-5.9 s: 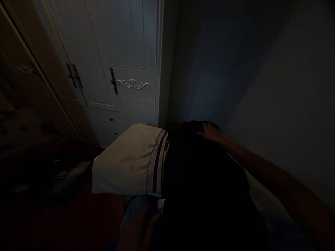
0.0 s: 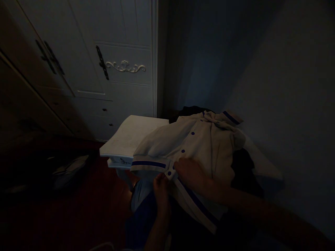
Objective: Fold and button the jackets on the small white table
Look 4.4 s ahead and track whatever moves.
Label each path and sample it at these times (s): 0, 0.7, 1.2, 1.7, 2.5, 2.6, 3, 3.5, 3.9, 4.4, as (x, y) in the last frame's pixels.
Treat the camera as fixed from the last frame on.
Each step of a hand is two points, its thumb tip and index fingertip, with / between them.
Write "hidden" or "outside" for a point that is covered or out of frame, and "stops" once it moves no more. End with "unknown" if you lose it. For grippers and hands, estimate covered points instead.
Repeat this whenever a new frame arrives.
left hand: (165, 176)/(162, 174) (171, 156)/(178, 157) (182, 162)/(186, 176) (189, 171)/(189, 172) (192, 172)/(190, 172) (190, 171)/(189, 172) (196, 171)/(194, 183) (180, 163)/(180, 163) (175, 170)/(175, 170) (193, 172)/(187, 162)
right hand: (179, 171)/(176, 168) (181, 170)/(177, 156) (184, 176)/(184, 164) (194, 169)/(191, 170) (193, 170)/(195, 165) (195, 170)/(194, 167) (196, 175)/(196, 167) (204, 173)/(201, 175) (213, 179)/(213, 179) (191, 154)/(191, 152)

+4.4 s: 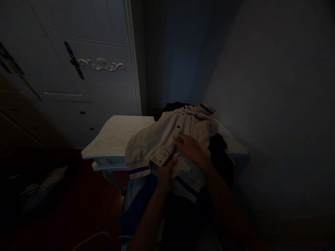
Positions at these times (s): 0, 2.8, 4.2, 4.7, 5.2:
left hand: (176, 156)/(171, 150) (180, 129)/(180, 131) unknown
right hand: (174, 142)/(175, 141) (181, 125)/(180, 128) (203, 139)/(203, 144) (189, 124)/(191, 128) (195, 125)/(194, 127)

